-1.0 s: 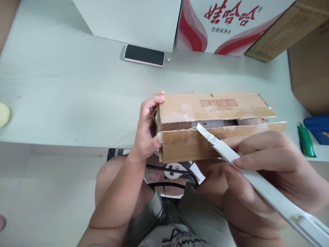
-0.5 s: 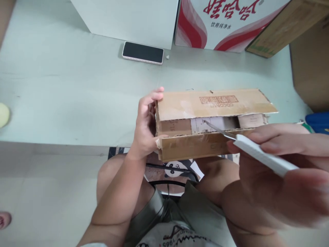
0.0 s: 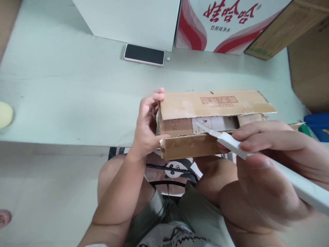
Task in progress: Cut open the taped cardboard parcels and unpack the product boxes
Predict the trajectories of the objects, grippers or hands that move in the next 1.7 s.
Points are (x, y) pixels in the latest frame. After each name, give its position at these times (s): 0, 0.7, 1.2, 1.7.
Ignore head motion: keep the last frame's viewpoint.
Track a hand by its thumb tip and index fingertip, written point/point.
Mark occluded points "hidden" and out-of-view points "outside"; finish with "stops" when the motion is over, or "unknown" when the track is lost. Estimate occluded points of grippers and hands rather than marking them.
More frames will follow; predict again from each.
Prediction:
brown cardboard parcel with printed logos: (216, 122) (224, 124) (240, 123) (256, 122)
white utility knife: (272, 168) (322, 147) (301, 131) hidden
white Super Meal product box: (211, 124) hidden hidden (225, 119)
left hand: (172, 151)/(163, 99) (169, 146)/(174, 117) (194, 131)/(204, 127) (196, 133)/(213, 127)

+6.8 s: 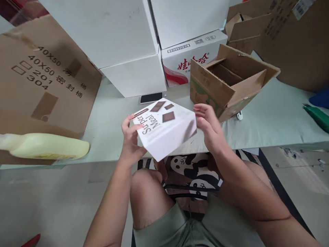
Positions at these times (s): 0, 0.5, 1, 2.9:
white Super Meal product box: (164, 127) (177, 84) (182, 16) (231, 43)
left hand: (156, 147)/(140, 130) (147, 105)/(151, 91) (155, 58)/(174, 65) (174, 114)/(179, 118)
right hand: (198, 120)/(191, 111) (193, 104)/(196, 85) (203, 45)/(206, 34) (288, 39)/(266, 55)

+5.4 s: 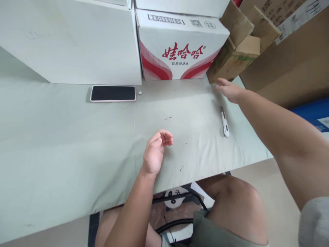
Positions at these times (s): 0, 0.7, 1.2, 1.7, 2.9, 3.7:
left hand: (162, 138)/(170, 139) (52, 173)/(74, 164) outside (24, 177)/(40, 152) outside/(7, 205) unknown

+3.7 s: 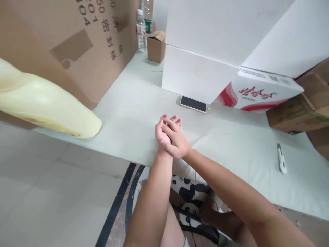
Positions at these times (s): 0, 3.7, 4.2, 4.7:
small plain taped cardboard parcel: (156, 47) (195, 96) (197, 100) (277, 144)
right hand: (158, 142)/(155, 128) (188, 143)/(184, 138) (242, 175)/(234, 165) (240, 160)/(235, 144)

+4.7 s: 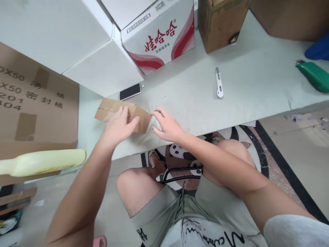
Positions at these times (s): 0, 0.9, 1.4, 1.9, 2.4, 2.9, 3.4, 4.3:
white utility knife: (219, 83) (219, 83) (219, 83) (217, 84) (178, 140) (176, 142) (176, 139) (171, 136)
small plain taped cardboard parcel: (123, 115) (173, 113) (174, 112) (162, 118) (159, 123) stops
left hand: (138, 118)/(133, 118) (150, 121)/(145, 102) (152, 120)/(147, 106) (150, 127)/(145, 116) (151, 132)/(144, 119) (151, 133)/(144, 120) (149, 133)/(144, 119) (148, 133)/(144, 119)
right hand: (153, 127)/(148, 116) (194, 97)/(195, 91) (214, 96)/(216, 87) (214, 95)/(217, 84) (167, 158)/(167, 153) (169, 150)/(162, 143) (169, 146)/(160, 136) (165, 142)/(155, 137)

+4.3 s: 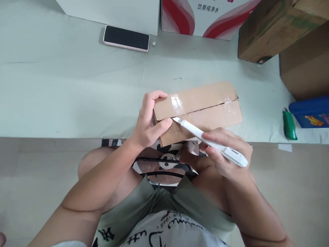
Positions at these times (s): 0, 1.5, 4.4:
white utility knife: (212, 141) hidden (267, 115)
small plain taped cardboard parcel: (198, 113) (198, 115) (208, 126)
left hand: (172, 122)/(167, 98) (164, 110)/(153, 112) unknown

